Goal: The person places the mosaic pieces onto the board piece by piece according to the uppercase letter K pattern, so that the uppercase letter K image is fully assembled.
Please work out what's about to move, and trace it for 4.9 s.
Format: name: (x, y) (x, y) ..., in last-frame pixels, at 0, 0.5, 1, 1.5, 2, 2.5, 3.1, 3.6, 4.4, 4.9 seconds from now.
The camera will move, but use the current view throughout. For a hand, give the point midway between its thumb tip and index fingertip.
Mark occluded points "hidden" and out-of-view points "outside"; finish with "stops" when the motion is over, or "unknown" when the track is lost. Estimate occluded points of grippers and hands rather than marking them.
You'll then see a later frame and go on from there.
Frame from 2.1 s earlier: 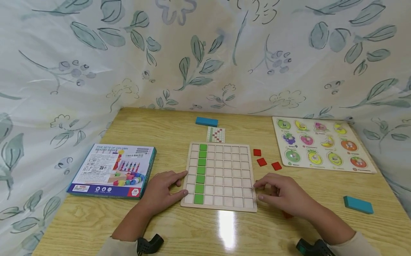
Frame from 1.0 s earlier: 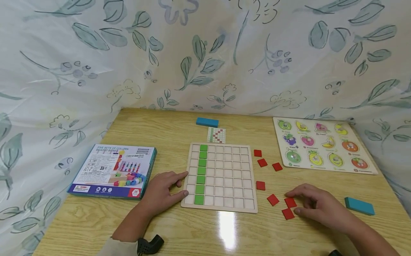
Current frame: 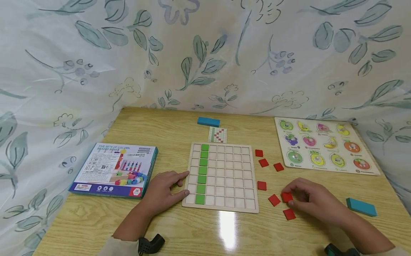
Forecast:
red square mosaic tile: (287, 197) (274, 180) (260, 163) (245, 153) (237, 149) stops
right hand: (288, 198) (275, 182) (262, 166) (245, 155) (239, 150) (238, 151) (239, 149) (249, 149) (259, 152) (260, 152)

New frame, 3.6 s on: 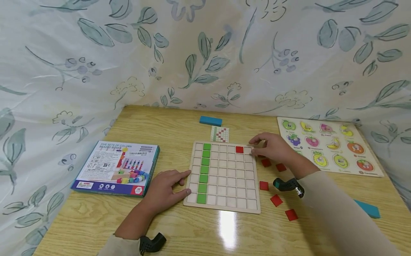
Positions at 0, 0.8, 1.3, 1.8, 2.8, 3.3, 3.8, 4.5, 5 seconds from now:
red square mosaic tile: hidden (261, 152) (261, 151) (258, 150) (244, 151) (236, 152) (232, 155) stops
right hand: (252, 148) (262, 152) (262, 152) (259, 151) (244, 152) (237, 153) (232, 156) stops

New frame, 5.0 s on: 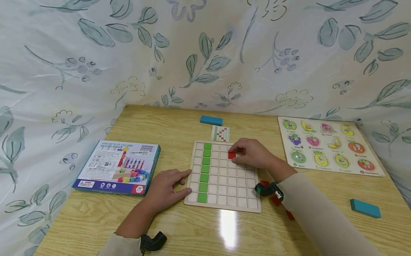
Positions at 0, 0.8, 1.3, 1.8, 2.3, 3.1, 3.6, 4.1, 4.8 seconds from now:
red square mosaic tile: hidden hidden hidden hidden (266, 162) (266, 162) (262, 160) (255, 160) (243, 160)
right hand: (232, 157) (233, 156) (242, 156) (256, 158) (266, 161) (267, 163) (263, 162) (255, 162) (244, 162)

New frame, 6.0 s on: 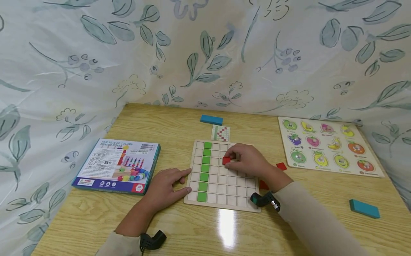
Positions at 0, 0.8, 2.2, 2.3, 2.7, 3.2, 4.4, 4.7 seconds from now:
right hand: (226, 162) (224, 162) (225, 164) (225, 164) (232, 164) (246, 164) (280, 169) (282, 169)

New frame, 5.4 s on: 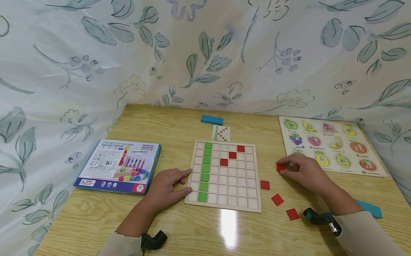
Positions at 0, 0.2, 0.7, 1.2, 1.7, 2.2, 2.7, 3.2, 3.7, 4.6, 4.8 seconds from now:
red square mosaic tile: (281, 167) (280, 167) (275, 167) (263, 167) (248, 168) (233, 169) (222, 169) (217, 168) stops
right hand: (281, 169) (280, 169) (275, 169) (263, 168) (247, 170) (232, 170) (220, 170) (215, 170) (213, 172) (214, 170) (216, 170)

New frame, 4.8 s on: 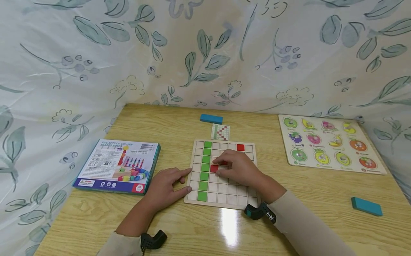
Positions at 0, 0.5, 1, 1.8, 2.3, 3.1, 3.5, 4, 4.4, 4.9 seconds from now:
red square mosaic tile: (264, 183) (264, 183) (264, 183) (264, 183) (264, 183) (265, 183) (264, 183) (265, 183) (265, 183) (259, 177)
right hand: (216, 169) (223, 170) (235, 172) (260, 176) (264, 182) (265, 185) (265, 185) (265, 185) (265, 184) (257, 180)

